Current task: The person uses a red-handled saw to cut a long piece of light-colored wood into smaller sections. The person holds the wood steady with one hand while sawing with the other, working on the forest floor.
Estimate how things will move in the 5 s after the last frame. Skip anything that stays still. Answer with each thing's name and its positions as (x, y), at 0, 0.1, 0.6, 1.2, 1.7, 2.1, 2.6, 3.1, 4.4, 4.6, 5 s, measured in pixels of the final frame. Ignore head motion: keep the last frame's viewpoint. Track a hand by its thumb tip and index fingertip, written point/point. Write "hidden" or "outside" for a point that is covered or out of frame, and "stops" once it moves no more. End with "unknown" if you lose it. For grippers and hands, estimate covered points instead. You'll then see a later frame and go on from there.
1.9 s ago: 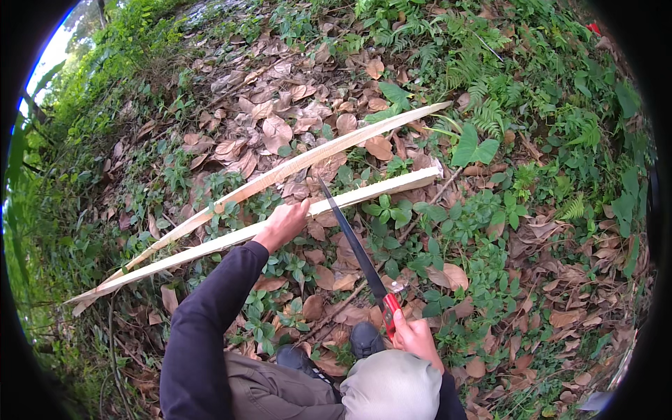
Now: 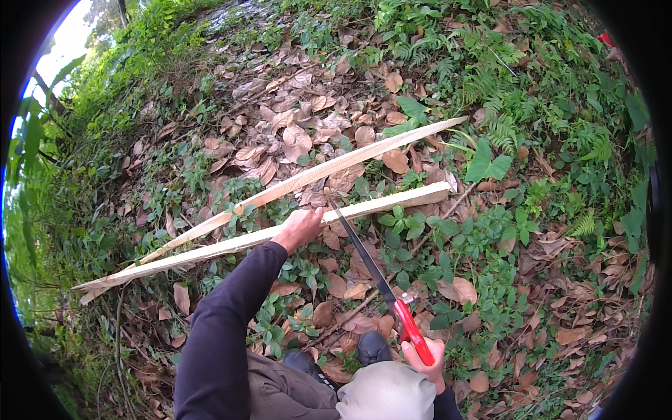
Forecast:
red-handled hand saw: (385, 291) (394, 281) (379, 274) (380, 267) (379, 266) (376, 265) (379, 266) (378, 271) (380, 269) (377, 269) (375, 266)
left hand: (320, 226)/(315, 217) (327, 228)/(319, 219) (325, 218)/(320, 206) (309, 228)/(300, 216) (306, 224)/(289, 223) (307, 223)/(288, 223) (308, 226)/(290, 224) (305, 224)/(289, 223) (305, 220)/(292, 213) (300, 233)/(287, 222) (301, 224)/(284, 217)
right hand: (404, 343)/(411, 355) (409, 339)/(412, 350) (390, 324)/(395, 334) (392, 319)/(395, 329) (388, 316)/(394, 327) (387, 315)/(393, 325) (389, 316)/(395, 328) (390, 321)/(395, 333) (393, 323)/(397, 333) (389, 322)/(395, 334) (384, 316)/(391, 329)

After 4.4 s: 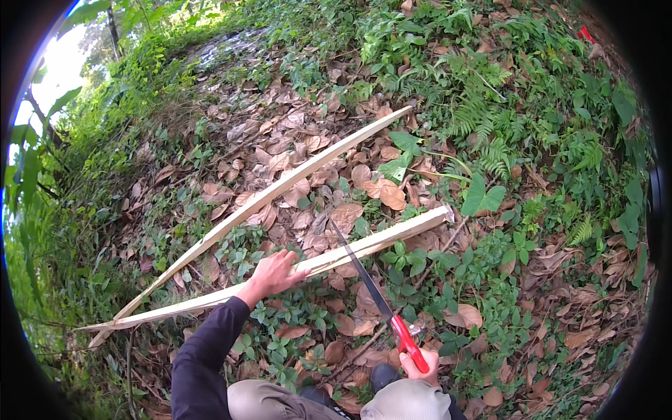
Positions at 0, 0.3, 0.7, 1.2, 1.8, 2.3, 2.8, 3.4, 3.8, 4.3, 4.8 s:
red-handled hand saw: (384, 307) (382, 308) (379, 306) (381, 308) (388, 306) (378, 293) (374, 295) (389, 312) (387, 312) (384, 306) (378, 301)
right hand: (401, 356)/(406, 364) (398, 356)/(404, 366) (392, 351)/(400, 362) (395, 353)/(403, 363) (403, 349)/(410, 360) (388, 329)/(396, 340) (382, 330)/(389, 340) (401, 352)/(410, 362) (400, 354)/(407, 362) (400, 350)/(408, 360) (392, 343)/(399, 353)

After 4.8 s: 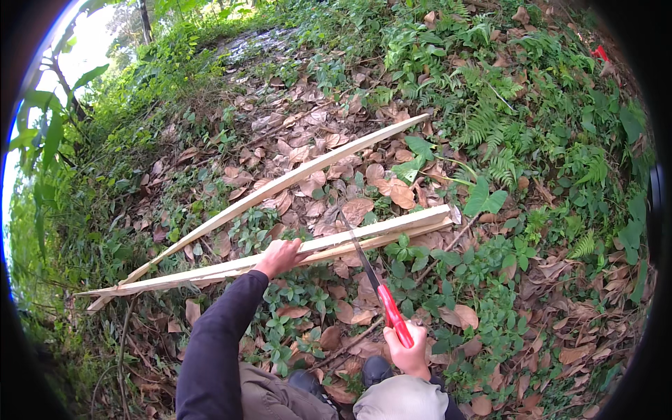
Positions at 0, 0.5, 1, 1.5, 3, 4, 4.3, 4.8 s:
right hand: (387, 328)/(393, 340) (393, 337)/(399, 348) (384, 328)/(389, 337) (380, 319)/(386, 331) (390, 328)/(394, 338) (396, 324)/(398, 334) (398, 339)/(400, 347) (391, 335)/(393, 344)

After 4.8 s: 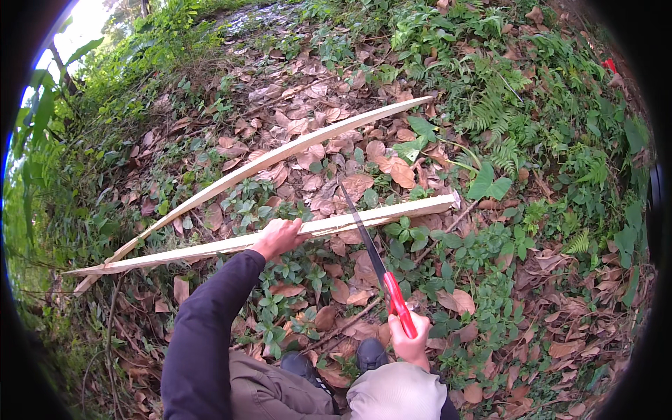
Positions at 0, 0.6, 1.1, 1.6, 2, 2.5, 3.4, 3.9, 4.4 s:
red-handled hand saw: (382, 271) (382, 265) (384, 256) (388, 265) (386, 257) (382, 248) (385, 263) (387, 259) (383, 265)
long pale wooden plank: (267, 238) (267, 242) (269, 234) (268, 231) (272, 232) (271, 227) (269, 236) (280, 232) (292, 230)
right hand: (392, 318)/(394, 327) (395, 313)/(400, 322) (394, 305)/(398, 315) (401, 318)/(402, 327) (395, 302)/(399, 311) (391, 290)/(395, 301) (394, 311)/(399, 321) (393, 304)/(399, 314) (386, 298)/(390, 302)

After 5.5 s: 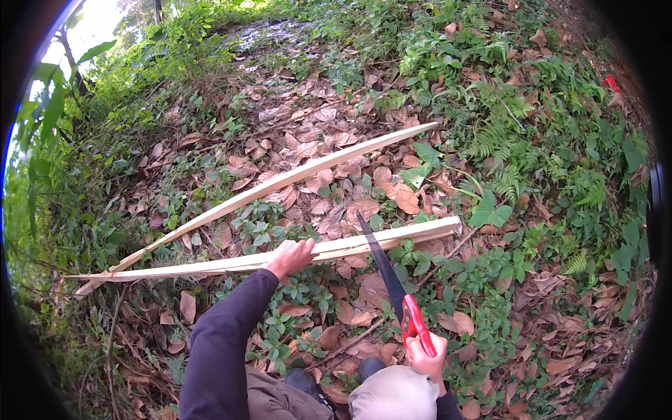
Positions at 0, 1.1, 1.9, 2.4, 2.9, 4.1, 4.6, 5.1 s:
long pale wooden plank: (272, 258) (271, 250) (276, 252) (278, 251) (287, 256) (279, 253) stops
left hand: (316, 255)/(305, 248) (315, 249)/(302, 242) (316, 252)/(299, 244) (315, 253)/(300, 245) (330, 255)/(313, 240) (322, 253)/(308, 245) (321, 252)/(308, 244) (314, 248)/(303, 240)
right hand: (409, 339)/(411, 349) (395, 333)/(397, 340) (392, 337)/(397, 347) (408, 321)/(409, 331) (396, 332)/(401, 337) (401, 333)/(401, 342) (406, 330)/(406, 339) (391, 325)/(396, 336)

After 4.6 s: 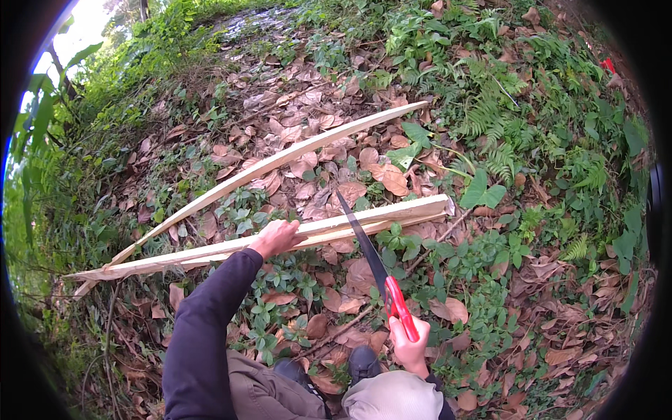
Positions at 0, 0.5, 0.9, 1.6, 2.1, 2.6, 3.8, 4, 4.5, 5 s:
red-handled hand saw: (380, 273) (371, 276) (379, 280) (381, 286) (385, 280) (377, 282) (380, 279) (382, 289) (405, 298) (379, 293)
right hand: (392, 320)/(392, 328) (375, 314)/(381, 326) (391, 328)/(394, 340) (393, 335)/(397, 346) (400, 333)/(403, 344) (387, 331)/(391, 343) (389, 329)/(392, 341) (393, 338)/(399, 348) (413, 358)/(416, 367) (386, 341)/(390, 352)

